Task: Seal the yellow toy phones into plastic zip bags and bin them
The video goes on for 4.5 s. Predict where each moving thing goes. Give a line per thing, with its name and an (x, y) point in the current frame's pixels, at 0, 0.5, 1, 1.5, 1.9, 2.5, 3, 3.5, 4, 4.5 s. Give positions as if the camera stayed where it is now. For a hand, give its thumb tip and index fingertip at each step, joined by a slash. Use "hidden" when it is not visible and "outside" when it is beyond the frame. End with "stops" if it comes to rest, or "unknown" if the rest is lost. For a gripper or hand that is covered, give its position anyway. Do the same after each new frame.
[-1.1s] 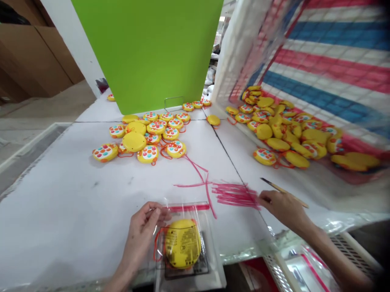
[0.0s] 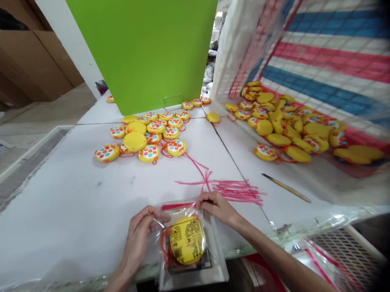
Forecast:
yellow toy phone: (176, 148) (176, 148) (171, 148) (183, 156) (173, 203) (188, 190) (204, 210) (187, 201) (188, 211) (193, 244)
clear plastic bag: hidden (175, 215) (175, 215) (175, 215) (175, 215) (175, 215) (189, 240) (191, 244) (183, 251) (182, 244)
right hand: (203, 206)/(197, 211) (251, 194)/(254, 199) (171, 156)/(175, 136) (184, 164)/(183, 152) (176, 213)/(173, 194) (196, 187)/(191, 181) (210, 206)/(206, 200) (197, 206)/(191, 191) (199, 210)/(190, 196) (191, 213)/(192, 220)

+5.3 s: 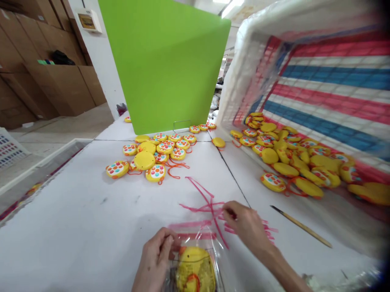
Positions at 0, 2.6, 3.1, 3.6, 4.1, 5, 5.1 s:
yellow toy phone: (155, 173) (155, 173) (155, 173) (158, 173) (170, 178) (191, 232) (189, 227)
clear plastic bag: hidden (167, 249) (167, 249) (167, 249) (167, 249) (172, 261) (172, 263)
left hand: (175, 234)/(179, 244) (181, 260)/(184, 232) (176, 252)/(178, 239) (175, 242)/(180, 234) (175, 241)/(182, 236) (172, 239)/(178, 237) (172, 239)/(177, 241)

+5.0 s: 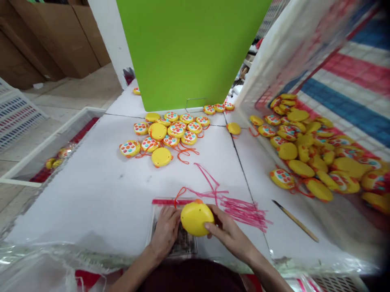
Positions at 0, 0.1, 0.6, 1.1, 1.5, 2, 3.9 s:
yellow toy phone: (197, 218) (196, 214) (184, 211) (187, 234) (184, 234) (185, 233) (15, 132)
clear plastic bag: (178, 231) (178, 233) (182, 238) (181, 229) (180, 230) (182, 227) (17, 134)
pink peel-off strip: hidden hidden hidden hidden (173, 204) (199, 192) hidden
left hand: (179, 216)/(184, 215) (179, 216)/(183, 218) (176, 222)/(177, 224) (172, 205)/(174, 211) (173, 207)/(179, 207) (168, 207)/(171, 211) (104, 171)/(101, 162)
right hand: (204, 224)/(198, 210) (204, 214)/(197, 204) (192, 215)/(186, 202) (191, 217)/(189, 220) (176, 206)/(174, 208) (210, 189)/(207, 191) (242, 224)/(234, 201)

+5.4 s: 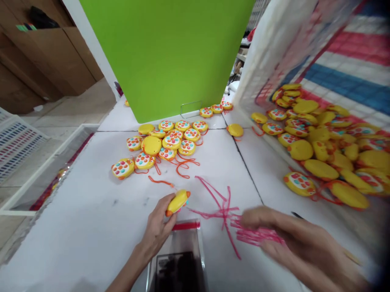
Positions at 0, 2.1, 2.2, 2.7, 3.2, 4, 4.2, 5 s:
yellow toy phone: (177, 203) (193, 225) (190, 225) (185, 225) (183, 221) (178, 230) (178, 237) (182, 278)
clear plastic bag: (178, 258) (178, 258) (178, 258) (178, 258) (178, 258) (181, 270) (176, 275) (173, 272)
left hand: (174, 212)/(176, 196) (180, 248)/(193, 226) (178, 238)/(185, 217) (175, 229)/(179, 216) (177, 244)/(183, 238) (177, 249)/(183, 248) (165, 252)/(170, 252) (165, 240)/(170, 239)

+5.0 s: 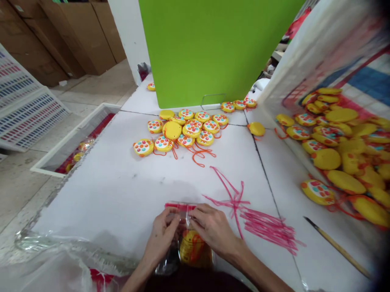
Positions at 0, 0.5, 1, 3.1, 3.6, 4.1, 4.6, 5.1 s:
yellow toy phone: (143, 147) (143, 147) (143, 147) (148, 156) (191, 187) (194, 206) (198, 211) (200, 216)
pink peel-off strip: hidden (185, 211) (256, 218) hidden hidden hidden hidden hidden
left hand: (181, 215)/(184, 215) (182, 217)/(190, 217) (178, 215)/(177, 218) (150, 160)/(147, 152) (181, 189)/(189, 195) (189, 227)/(193, 219) (188, 223)/(192, 219) (190, 220)/(197, 211)
right hand: (192, 219)/(188, 220) (190, 209)/(187, 214) (266, 221)/(268, 228) (202, 215)/(195, 212) (192, 197)/(191, 190) (200, 214)/(197, 199) (203, 219)/(200, 204) (200, 222)/(198, 209)

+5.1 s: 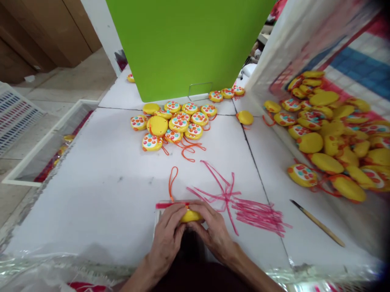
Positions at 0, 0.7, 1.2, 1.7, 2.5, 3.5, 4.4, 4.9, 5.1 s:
yellow toy phone: (191, 215) (194, 202) (202, 219) (201, 222) (184, 224) (188, 245) (189, 241) (187, 239) (186, 242)
clear plastic bag: (186, 242) (186, 242) (186, 242) (183, 243) (176, 244) (183, 240) stops
pink peel-off strip: hidden hidden hidden hidden hidden (177, 209) (201, 194) hidden hidden
left hand: (181, 220)/(187, 210) (178, 222)/(183, 212) (178, 226)/(183, 216) (182, 222)/(186, 222) (166, 212)/(170, 216) (172, 218)/(180, 212) (165, 215)/(164, 216) (160, 216)/(159, 219) (162, 220)/(158, 228)
right hand: (191, 222)/(188, 209) (203, 202)/(200, 194) (211, 215)/(207, 207) (212, 219)/(202, 206) (193, 220)/(183, 208) (184, 206)/(181, 209) (204, 215)/(202, 213) (202, 212)/(199, 215) (204, 216)/(196, 221)

